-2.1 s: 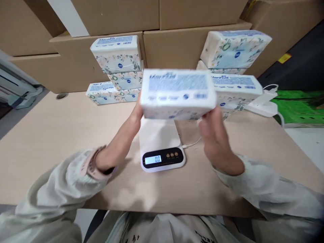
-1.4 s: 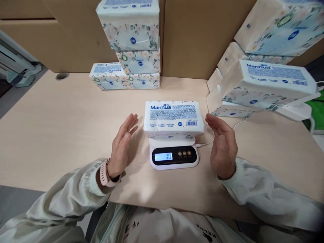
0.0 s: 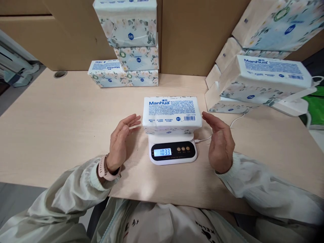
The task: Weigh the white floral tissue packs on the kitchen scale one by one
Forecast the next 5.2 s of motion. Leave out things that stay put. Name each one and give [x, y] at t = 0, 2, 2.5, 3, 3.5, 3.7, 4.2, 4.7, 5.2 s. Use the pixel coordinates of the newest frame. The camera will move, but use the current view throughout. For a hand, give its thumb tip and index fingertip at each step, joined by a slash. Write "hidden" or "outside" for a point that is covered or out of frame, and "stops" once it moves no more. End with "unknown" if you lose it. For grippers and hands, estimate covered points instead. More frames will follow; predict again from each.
white floral tissue pack: [172, 115] [70, 53] [97, 54] stops
white floral tissue pack: [266, 80] [266, 80] [266, 80] [260, 80] [189, 98] [171, 109] stops
left hand: [128, 122]/[135, 116] [51, 58]/[35, 53] [79, 50]/[57, 42] [218, 39]/[223, 48] unknown

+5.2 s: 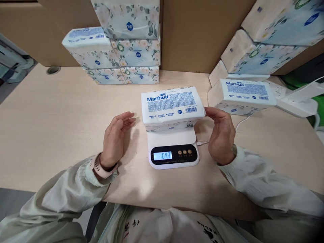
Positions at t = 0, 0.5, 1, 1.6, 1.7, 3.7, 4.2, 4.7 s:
white floral tissue pack: [242, 97] [242, 97] [242, 97] [242, 97] [242, 97] [237, 97] [183, 114] [173, 118]
right hand: [225, 119]/[206, 112] [230, 121]/[209, 115] [232, 124]/[210, 117] [227, 129]/[208, 121] [229, 121]/[212, 116] [284, 94]/[263, 91] [223, 140]/[220, 107] [255, 136]/[237, 120]

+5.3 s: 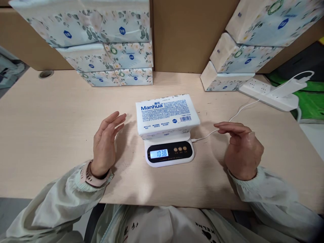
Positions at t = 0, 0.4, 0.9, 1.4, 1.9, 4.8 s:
white floral tissue pack: [274, 20] [274, 20] [274, 20] [274, 20] [274, 20] [179, 86]
right hand: [243, 131]/[220, 128] [250, 131]/[217, 133] [247, 132]/[216, 133] [243, 133]/[217, 133] [237, 132]/[216, 134] [232, 105]/[212, 71]

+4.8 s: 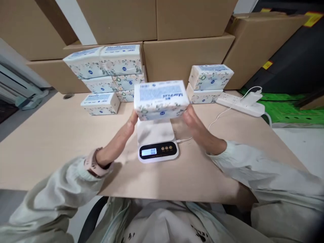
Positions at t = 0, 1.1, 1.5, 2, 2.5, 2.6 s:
white floral tissue pack: [161, 100] [154, 117] stops
right hand: [183, 107]/[177, 90] [212, 138]/[206, 123] [204, 142]/[197, 128] [203, 135]/[195, 125] [191, 129]/[186, 117] [191, 130]/[186, 117]

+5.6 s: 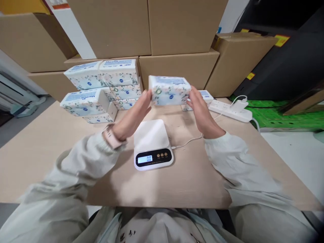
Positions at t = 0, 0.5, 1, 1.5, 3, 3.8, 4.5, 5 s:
white floral tissue pack: [170, 90] [150, 125] [150, 125] [150, 125] [150, 125] [108, 101] [88, 93] [73, 87]
left hand: [148, 89]/[160, 89] [115, 140]/[124, 129] [114, 133]/[121, 131] [114, 133]/[122, 132] [113, 134]/[122, 133] [83, 108]/[80, 91] unknown
right hand: [193, 92]/[186, 85] [174, 140]/[172, 125] [188, 135]/[183, 126] [187, 136]/[181, 127] [187, 136]/[178, 132] [124, 107]/[124, 93] [104, 103]/[103, 91] [203, 88]/[205, 92]

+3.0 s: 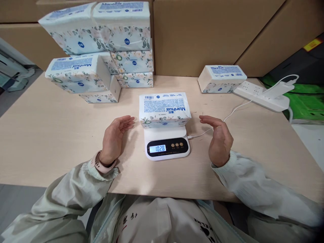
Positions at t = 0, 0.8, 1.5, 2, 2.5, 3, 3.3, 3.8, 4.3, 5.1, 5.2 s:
white floral tissue pack: [165, 110] [109, 71] [77, 55] [49, 41] stops
white floral tissue pack: [222, 79] [222, 79] [222, 79] [222, 79] [204, 80] [172, 103] [166, 112] stops
left hand: [119, 119]/[129, 118] [72, 79]/[63, 49] unknown
right hand: [216, 127]/[202, 121] [136, 81]/[133, 60] [105, 75]/[100, 55] [237, 61]/[237, 67] [233, 66]/[217, 69] [199, 119]/[199, 80] [198, 120]/[195, 100] [221, 118]/[208, 111] [224, 126]/[209, 117] [222, 130]/[204, 129] [223, 130]/[204, 130]

